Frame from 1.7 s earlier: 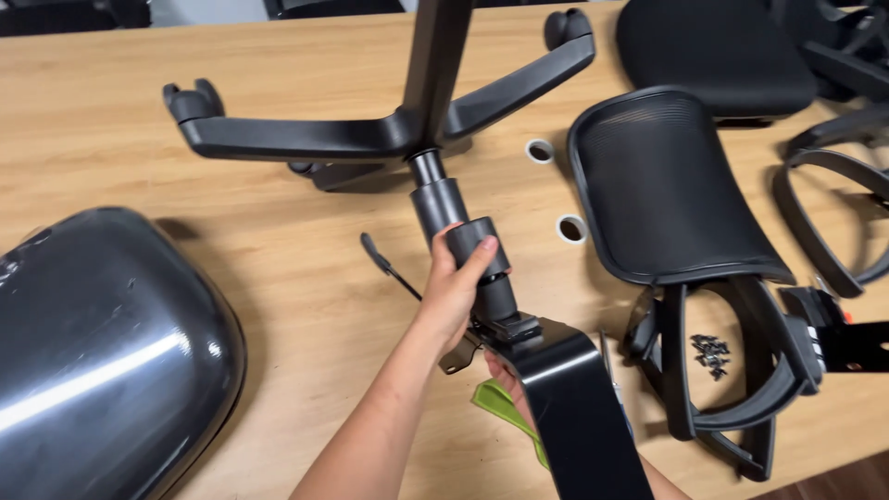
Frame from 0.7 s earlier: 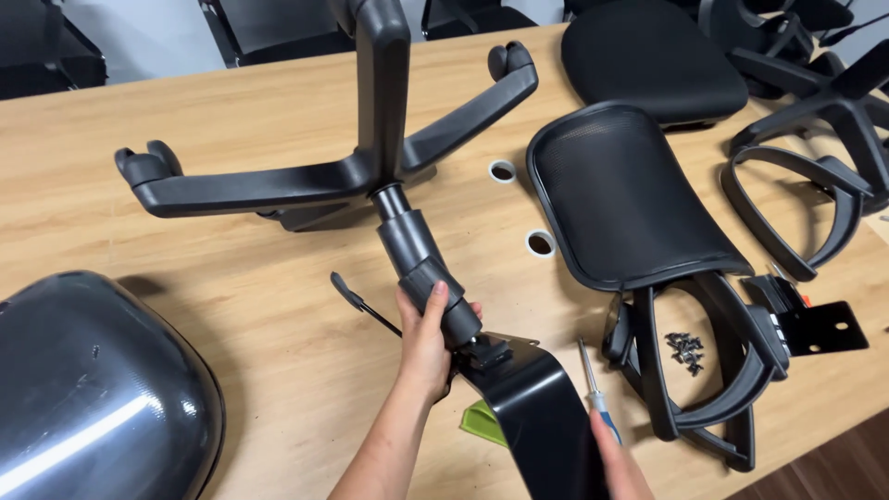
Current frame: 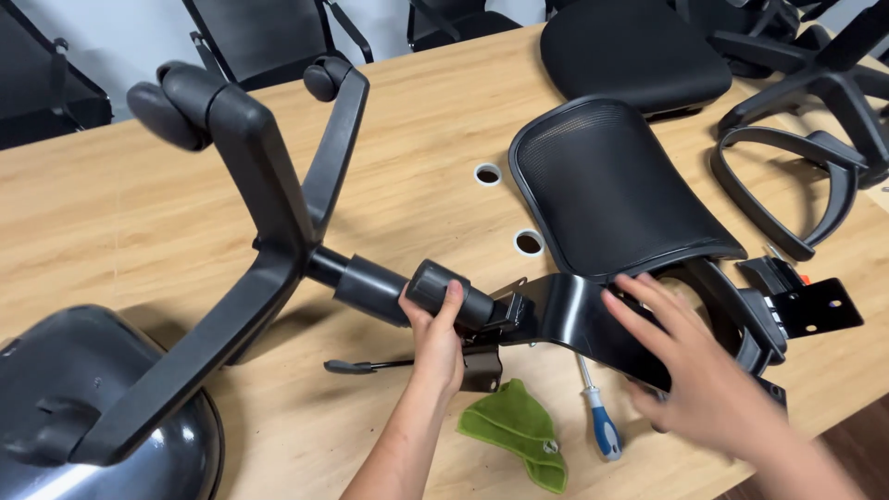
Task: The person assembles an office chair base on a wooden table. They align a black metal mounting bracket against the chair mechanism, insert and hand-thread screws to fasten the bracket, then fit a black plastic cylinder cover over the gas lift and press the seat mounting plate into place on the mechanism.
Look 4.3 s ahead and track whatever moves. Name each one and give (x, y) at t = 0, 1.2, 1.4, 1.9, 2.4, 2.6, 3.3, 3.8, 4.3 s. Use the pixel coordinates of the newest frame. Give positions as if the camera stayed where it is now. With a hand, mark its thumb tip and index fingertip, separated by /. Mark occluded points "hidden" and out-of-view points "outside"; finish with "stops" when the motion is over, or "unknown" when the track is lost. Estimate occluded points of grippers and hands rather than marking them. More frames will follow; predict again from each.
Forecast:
black plastic cylinder knob: (442, 292) (431, 287) stops
left hand: (454, 284)/(423, 273) (451, 285)/(412, 274) (449, 282)/(408, 269) (447, 280)/(409, 267) (438, 277)/(410, 269) (432, 279)/(410, 275) (445, 295)/(405, 264) (449, 309)/(400, 264) (404, 275)/(410, 268)
right hand: (631, 392)/(616, 307) (505, 326)/(509, 317) (507, 324)/(511, 315) (505, 331)/(505, 322) (480, 345)/(488, 333) stops

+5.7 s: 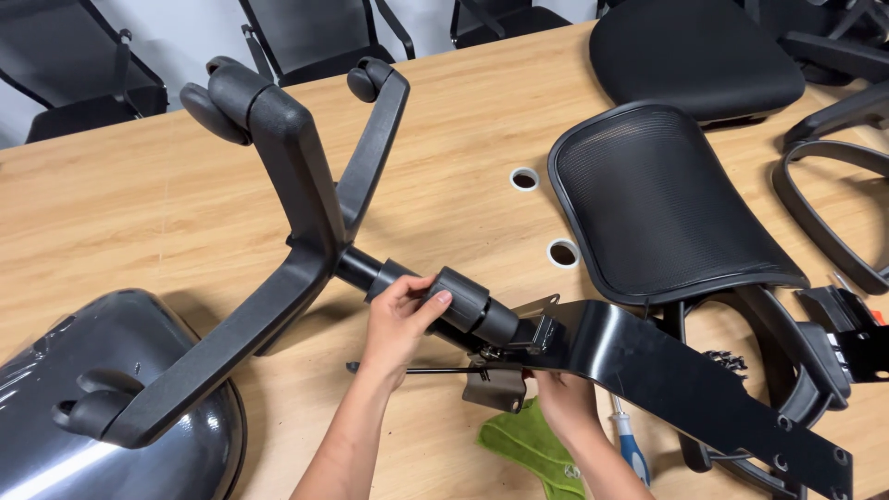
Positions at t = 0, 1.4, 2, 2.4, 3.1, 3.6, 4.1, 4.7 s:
left hand: (447, 294)/(443, 282) (433, 310)/(448, 270) (436, 285)/(441, 291) (429, 283)/(440, 294) (439, 294)/(453, 268) (471, 306)/(455, 283) (470, 307)/(455, 284) (464, 311)/(463, 289)
right hand: (536, 354)/(531, 361) (532, 359)/(532, 355) (534, 359)/(534, 356) (531, 362)/(529, 360) (535, 351)/(526, 347) (527, 359)/(522, 352) (539, 345)/(524, 346) (544, 344)/(523, 342)

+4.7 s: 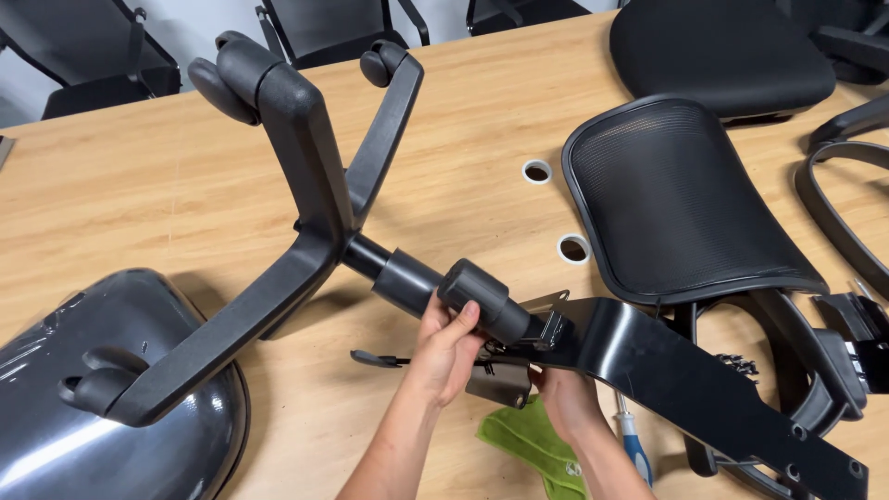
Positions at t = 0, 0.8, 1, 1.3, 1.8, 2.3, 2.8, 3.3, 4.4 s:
left hand: (475, 303)/(473, 280) (488, 305)/(478, 286) (488, 308)/(459, 273) (490, 313)/(461, 273) (483, 286)/(455, 287) (485, 280)/(462, 297) (493, 286)/(459, 283) (505, 289)/(462, 292) (494, 295)/(475, 288)

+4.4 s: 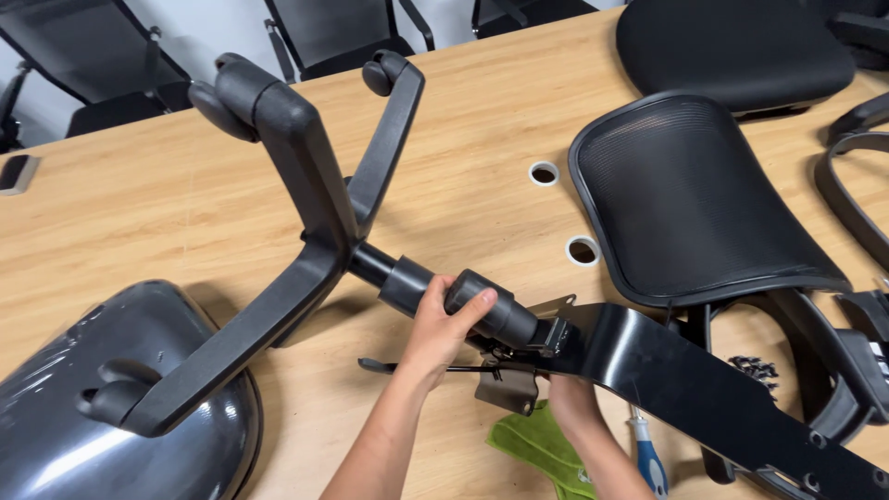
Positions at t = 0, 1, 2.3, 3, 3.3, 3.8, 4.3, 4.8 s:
black wheeled chair base with gas lift, mechanism and bracket: (392, 276) (389, 276) (390, 275) (376, 269) (375, 267) (377, 269) (383, 275) (371, 267)
left hand: (494, 295)/(476, 288) (466, 274)/(464, 278) (465, 276)/(466, 270) (463, 276)/(474, 247) (465, 277)/(470, 250) (464, 286)/(471, 270) (457, 278)/(458, 269) (457, 286)/(461, 234)
right hand: (554, 346)/(538, 352) (538, 345)/(537, 353) (516, 359)/(531, 348) (518, 362)/(526, 357) (519, 363)/(524, 360) (517, 360)/(526, 352) (515, 363)/(523, 356) (514, 363)/(521, 358)

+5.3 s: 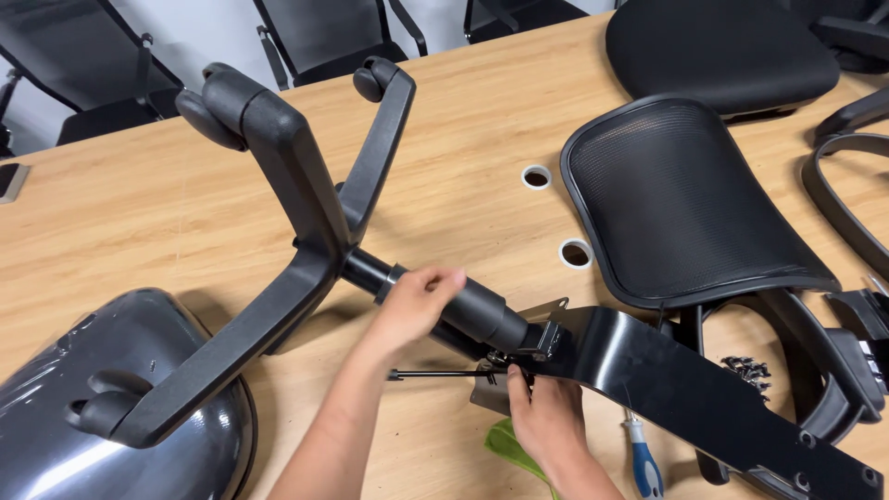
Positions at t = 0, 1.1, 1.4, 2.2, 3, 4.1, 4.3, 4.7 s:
left hand: (455, 273)/(452, 277) (490, 304)/(473, 290) (481, 317)/(480, 298) (477, 279)/(457, 275) (480, 295)/(478, 282) (488, 313)/(501, 295) (466, 330)/(485, 302) (483, 311)/(498, 288)

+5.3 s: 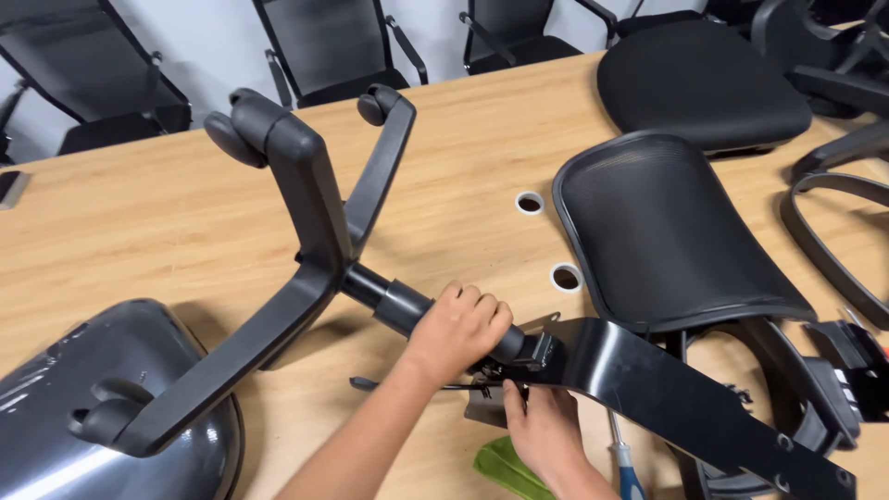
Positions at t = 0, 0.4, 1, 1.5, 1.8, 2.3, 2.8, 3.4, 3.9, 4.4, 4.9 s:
black wheeled chair base with gas lift, mechanism and bracket: (383, 297) (383, 300) (360, 293) (381, 296) (385, 291) (381, 296) stops
black plastic cylinder knob: (483, 331) (483, 336) (463, 327) (468, 319) (468, 314) (468, 320) (472, 328) stops
pile of black screws: (742, 397) (742, 397) (742, 397) (742, 397) (742, 397) (742, 397) (742, 397) (742, 397) (762, 396) (730, 397) (742, 406)
left hand: (487, 324)/(497, 310) (465, 353)/(481, 337) (426, 359)/(450, 273) (474, 293)/(454, 292) (479, 304)/(459, 285) (482, 304)/(457, 300) (548, 414)/(529, 401) (671, 422)/(669, 413) (737, 404)/(743, 386) (714, 411)/(716, 395) (715, 416)/(716, 395)
right hand: (511, 385)/(522, 380) (501, 385)/(519, 396) (504, 379)/(518, 372) (512, 374)/(525, 364) (513, 370)/(525, 363) (508, 372)/(519, 361) (591, 412)/(599, 389) (704, 417)/(700, 402) (792, 393)/(781, 386) (743, 408)/(737, 409) (763, 391)/(756, 385)

